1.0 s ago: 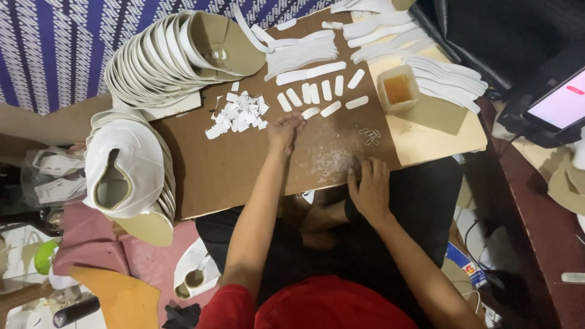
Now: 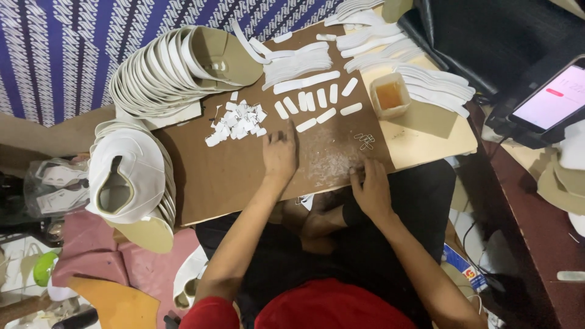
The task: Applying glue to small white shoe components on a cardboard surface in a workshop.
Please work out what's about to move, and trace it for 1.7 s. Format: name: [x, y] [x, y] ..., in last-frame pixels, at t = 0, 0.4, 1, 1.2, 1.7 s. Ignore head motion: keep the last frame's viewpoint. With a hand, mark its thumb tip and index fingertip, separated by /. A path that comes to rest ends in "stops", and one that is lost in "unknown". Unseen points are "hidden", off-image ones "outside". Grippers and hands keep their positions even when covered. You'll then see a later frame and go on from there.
left hand: [287, 151]/[288, 126] [331, 141]/[319, 131] [400, 121]/[377, 81] [397, 122]/[376, 85] [395, 115]/[374, 79]
right hand: [352, 169]/[359, 153] [394, 134]/[398, 131] [395, 122]/[396, 85] [405, 117]/[400, 111] [412, 126]/[412, 118]

